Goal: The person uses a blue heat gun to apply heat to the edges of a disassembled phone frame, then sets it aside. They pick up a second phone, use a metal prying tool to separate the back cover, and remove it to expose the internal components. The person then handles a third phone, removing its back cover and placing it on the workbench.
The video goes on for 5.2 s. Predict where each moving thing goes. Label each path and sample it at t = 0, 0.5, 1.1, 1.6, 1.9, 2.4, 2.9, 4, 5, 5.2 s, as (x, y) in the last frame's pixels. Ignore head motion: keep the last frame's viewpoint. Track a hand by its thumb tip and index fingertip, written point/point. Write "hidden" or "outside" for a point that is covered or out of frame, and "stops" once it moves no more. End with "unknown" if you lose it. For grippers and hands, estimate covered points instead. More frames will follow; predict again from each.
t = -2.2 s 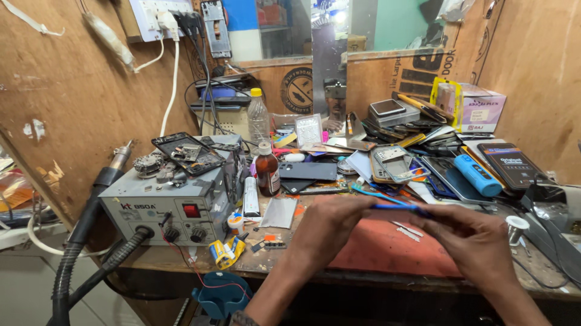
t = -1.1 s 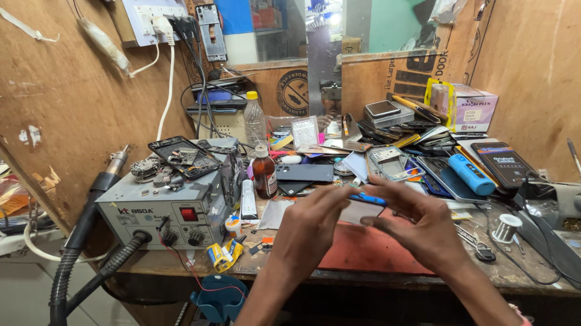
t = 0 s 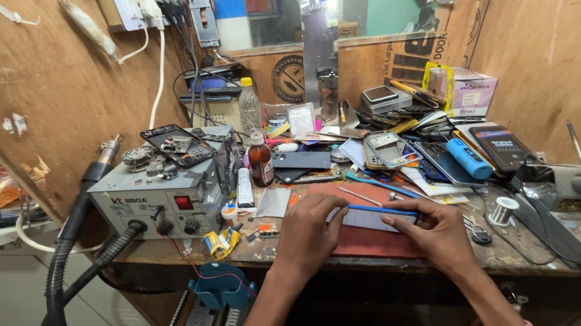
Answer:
blue smartphone with exposed battery: (377, 217) (387, 219) (388, 213) (375, 215) (363, 222) (351, 212) (370, 219) (381, 216) (393, 206) (397, 202)
left hand: (345, 212)/(343, 205) (373, 213)/(377, 203) (365, 217)/(381, 200) (343, 224)/(347, 197) (343, 233)/(349, 212) (318, 205)/(314, 189) (344, 215)/(348, 203) (340, 209)/(340, 198) (319, 205)/(318, 204) (343, 216)/(347, 211)
right hand: (389, 220)/(387, 206) (397, 219)/(395, 206) (404, 226)/(406, 204) (389, 228)/(385, 211) (377, 235)/(374, 215) (392, 221)/(388, 205) (391, 224)/(387, 207) (390, 232)/(386, 209) (408, 196)/(388, 226) (415, 188)/(384, 212)

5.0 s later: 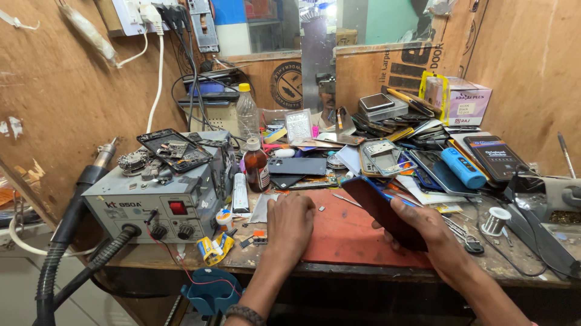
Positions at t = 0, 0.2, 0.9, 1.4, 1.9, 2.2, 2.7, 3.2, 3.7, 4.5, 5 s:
blue smartphone with exposed battery: (383, 212) (387, 208) (353, 227) (358, 233) stops
silver precision screwdriver: (400, 205) (400, 205) (400, 205) (401, 210) (390, 208) (393, 189) (395, 180) (388, 190) (361, 174) (280, 191) (333, 174)
left hand: (312, 209)/(311, 208) (335, 221)/(339, 215) (302, 203)/(309, 194) (317, 210)/(326, 204) (329, 223)/(332, 218) (310, 219)/(319, 222) (342, 248)/(362, 241) (285, 209)/(298, 200) (312, 259)/(314, 248) (306, 260)/(306, 256) (308, 253)/(311, 235)
right hand: (399, 201)/(380, 231) (406, 193)/(376, 217) (351, 249)/(355, 213) (388, 216)/(386, 203) (406, 218)/(408, 208) (399, 200)/(403, 188) (402, 185)/(420, 160) (393, 195)/(406, 172) (362, 186)/(376, 156) (301, 200)/(306, 171) (344, 174)/(356, 149)

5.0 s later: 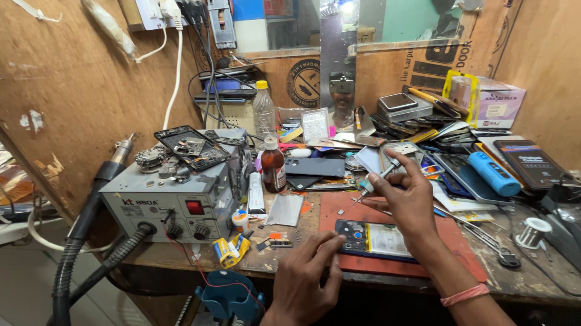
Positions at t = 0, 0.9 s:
silver precision screwdriver: (377, 181) (366, 196)
left hand: (334, 261)/(338, 243) (348, 265)/(351, 245)
right hand: (372, 178)/(385, 152) (357, 195)/(372, 175)

